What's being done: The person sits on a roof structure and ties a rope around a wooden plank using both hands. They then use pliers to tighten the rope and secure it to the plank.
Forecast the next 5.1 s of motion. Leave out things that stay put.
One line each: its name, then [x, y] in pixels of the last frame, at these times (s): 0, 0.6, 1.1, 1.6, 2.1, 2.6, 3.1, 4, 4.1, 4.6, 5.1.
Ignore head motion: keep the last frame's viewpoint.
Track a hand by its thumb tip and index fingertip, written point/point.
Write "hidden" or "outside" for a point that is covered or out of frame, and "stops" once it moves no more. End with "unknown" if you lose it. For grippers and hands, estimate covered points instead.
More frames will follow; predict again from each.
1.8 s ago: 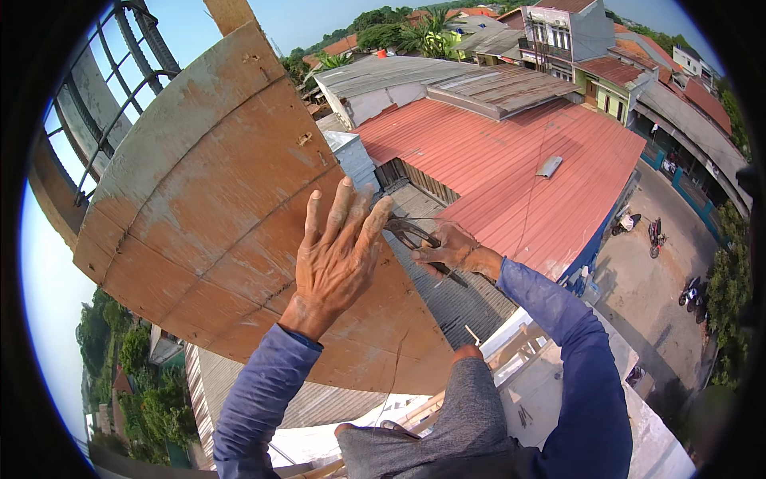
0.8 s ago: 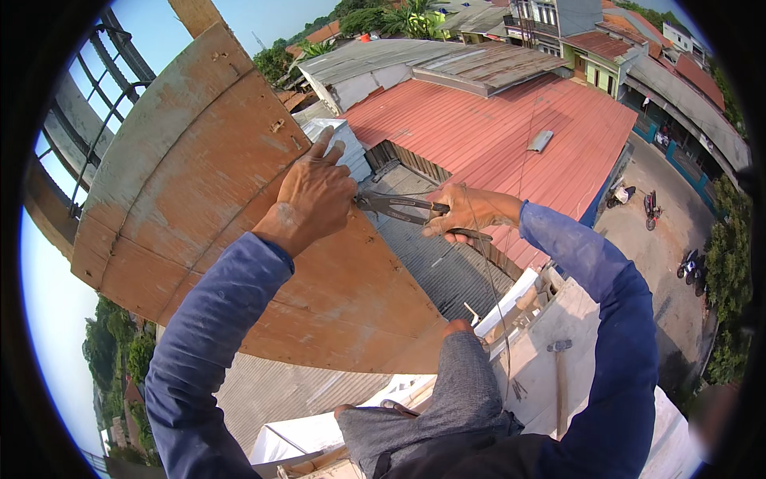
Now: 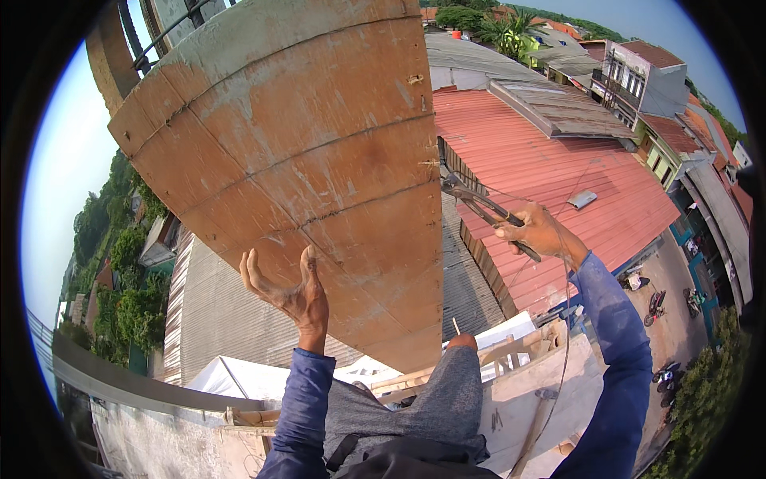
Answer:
dark metal pincer pliers: [485, 211] [471, 259] [529, 172] [487, 163] [484, 179] [467, 211] [461, 199] [501, 189] [501, 189] [491, 198] [492, 198]
thin tie wire with a twisted, kinked end: [558, 234] [542, 263] [545, 253] [549, 246] [570, 255] [441, 235] [435, 272] [561, 302] [562, 303] [542, 235] [546, 187]
left hand: [309, 251]/[258, 249] [370, 255]/[369, 254] [466, 185]/[462, 184] [469, 183]/[481, 193] [472, 194]/[473, 200] [431, 229]/[424, 213] [427, 188]/[465, 150] [428, 181]/[425, 169] [424, 181]/[419, 170] [440, 175]/[425, 177] [436, 180]/[430, 165]
right hand: [497, 233]/[496, 231] [497, 279]/[484, 263] [564, 201]/[551, 167] [522, 178]/[493, 151] [517, 191]/[514, 170] [468, 231]/[484, 252] [465, 219]/[477, 237] [528, 203]/[529, 175] [529, 202]/[530, 171] [516, 226]/[532, 230] [527, 227]/[523, 188]

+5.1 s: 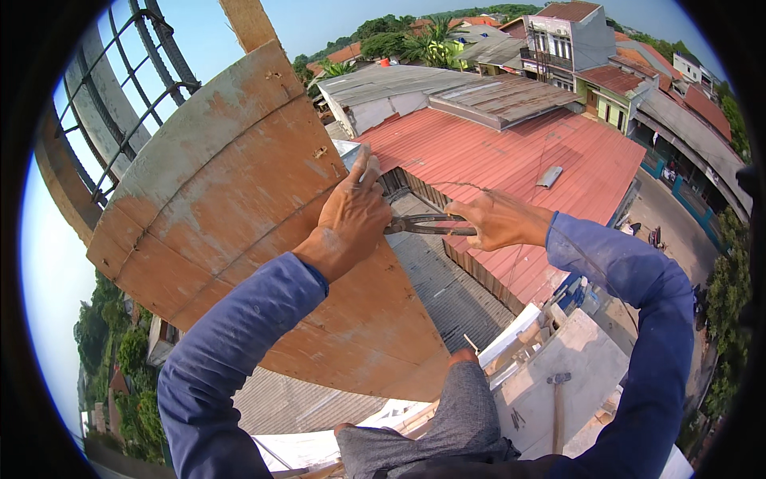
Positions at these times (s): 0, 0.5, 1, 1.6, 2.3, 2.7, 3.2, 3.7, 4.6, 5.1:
dark metal pincer pliers: [431, 224] [412, 194] [413, 218] [413, 210] [414, 217] [412, 250] [418, 254] [418, 230] [425, 209] [426, 219]
thin tie wire with a twisted, kinked end: [485, 192] [441, 257] [421, 243] [478, 258] [483, 275] [399, 325] [402, 314] [442, 311] [459, 244] [470, 166]
left hand: [372, 228]/[362, 216] [368, 237]/[355, 224] [360, 236]/[352, 218] [192, 99]/[167, 89] [199, 89]/[169, 73] [187, 90]/[160, 79] [186, 91]/[164, 84] [195, 89]/[161, 84] [205, 88]/[169, 78] [211, 83]/[174, 72]
right hand: [473, 238]/[457, 203] [448, 177]/[435, 157] [452, 229]/[462, 225] [449, 203]/[425, 194] [447, 232]/[470, 221] [420, 274]/[437, 284] [419, 272]/[435, 286] [439, 248]/[462, 254] [463, 215]/[455, 191] [455, 223]/[445, 210]

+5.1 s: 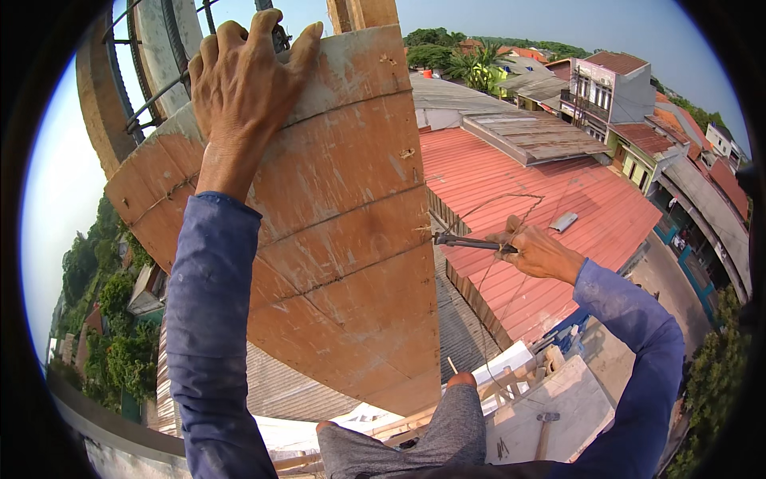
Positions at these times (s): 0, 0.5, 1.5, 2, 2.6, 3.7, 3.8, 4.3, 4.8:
dark metal pincer pliers: [474, 243] [475, 234] [470, 242] [457, 266] [474, 241] [484, 249] [481, 248] [474, 229] [465, 252]
thin tie wire with a twisted, kinked end: [527, 204] [515, 199] [528, 200] [529, 273] [509, 204] [498, 257] [496, 254] [494, 250] [516, 243]
left hand: [314, 43]/[271, 16] [307, 41]/[278, 24] [293, 41]/[267, 23] unknown
right hand: [501, 253]/[493, 239] [507, 241]/[486, 211] [495, 243]/[505, 235] [472, 295]/[483, 278] [505, 254]/[520, 247] [502, 275]/[508, 271] [511, 280]/[512, 263] [514, 233]/[497, 202] [479, 272]/[489, 265]

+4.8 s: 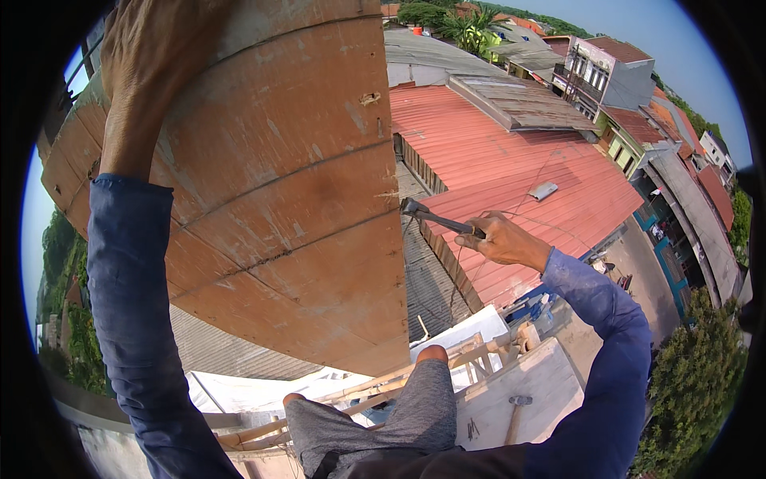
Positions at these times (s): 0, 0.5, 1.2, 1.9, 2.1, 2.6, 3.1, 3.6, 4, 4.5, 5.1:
dark metal pincer pliers: [443, 220] [459, 229] [449, 234] [454, 242] [462, 247] [477, 227] [473, 217] [477, 220] [477, 222] [462, 217] [475, 234]
thin tie wire with a twisted, kinked end: [503, 216] [499, 278] [479, 266] [493, 283] [493, 288] [563, 223] [601, 260] [574, 270] [562, 292] [561, 278] [574, 270]
left hand: outside outside [361, 253]/[360, 239] [427, 187]/[442, 192] [434, 182]/[444, 197] [434, 179]/[440, 169] [421, 172]/[435, 179] [432, 185]/[449, 176] [422, 173]/[446, 199] [423, 176]/[448, 193] [419, 178]/[443, 214]
right hand: [457, 246]/[469, 237] [471, 245]/[483, 265] [466, 255]/[458, 238] [462, 263]/[474, 273] [487, 244]/[490, 233] [516, 243]/[530, 205] [501, 223]/[521, 214] [513, 259]/[524, 251] [512, 240]/[509, 225] [495, 234]/[506, 220] [501, 275]/[501, 261]

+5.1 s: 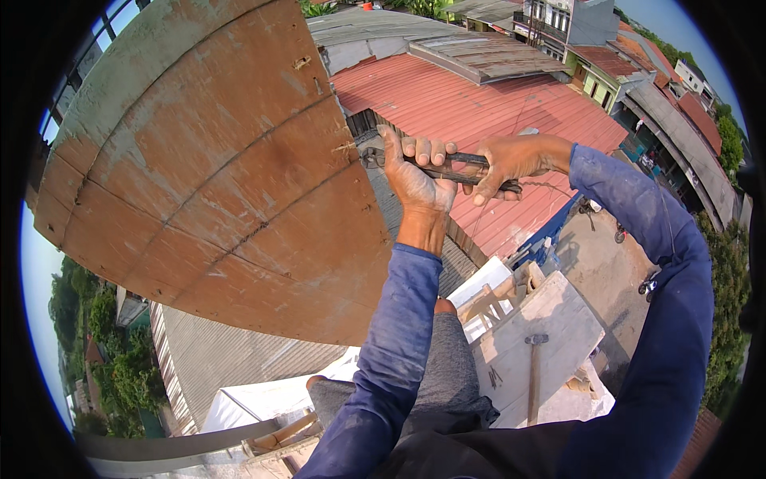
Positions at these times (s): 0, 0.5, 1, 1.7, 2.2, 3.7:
dark metal pincer pliers: [438, 166] [423, 159] [432, 246] [272, 430] [348, 472] outside
thin tie wire with a twisted, kinked end: [553, 188] [546, 207] [575, 330] [430, 290] [357, 354] [297, 393]
left hand: [376, 130]/[406, 158] [387, 128]/[412, 141] [381, 189]/[398, 206] [255, 397]/[271, 406] [358, 460]/[362, 466] [278, 478]/[280, 478]
right hand: [479, 207]/[477, 194] [468, 182]/[471, 166] [488, 269]/[480, 258] [408, 293]/[419, 290] [318, 344]/[332, 337] [308, 389]/[315, 389]

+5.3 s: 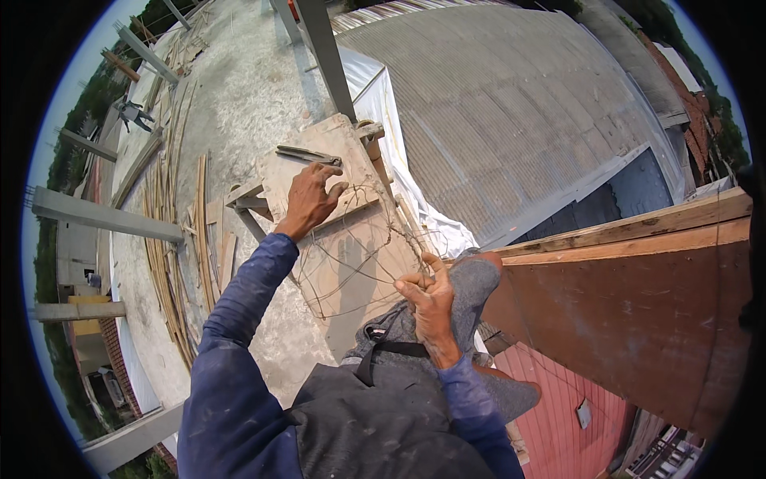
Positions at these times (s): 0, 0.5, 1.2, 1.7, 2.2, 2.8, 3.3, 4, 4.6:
thin tie wire with a twisted, kinked end: [413, 257] [423, 253] [432, 252] [430, 242] [423, 241] [452, 230] [578, 231] [617, 193] [535, 251]
long thin dark tie wire: [335, 228] [335, 224] [341, 246] [344, 264] [355, 277] [348, 301] [313, 232] [527, 35] [548, 178]
left hand: [342, 184]/[335, 175] [339, 222]/[347, 225] [351, 256]/[354, 249] [342, 265]/[345, 261] [352, 281]/[359, 280] [349, 305]/[355, 307] [307, 239]/[324, 235] outside [558, 183]/[549, 184]
right hand: [398, 283]/[420, 257] [422, 266]/[423, 254] [438, 262]/[444, 256] [441, 244]/[434, 249] [432, 247]/[426, 251] [454, 240]/[450, 244] [574, 246]/[560, 243] [623, 210]/[601, 200] [532, 271]/[542, 260]

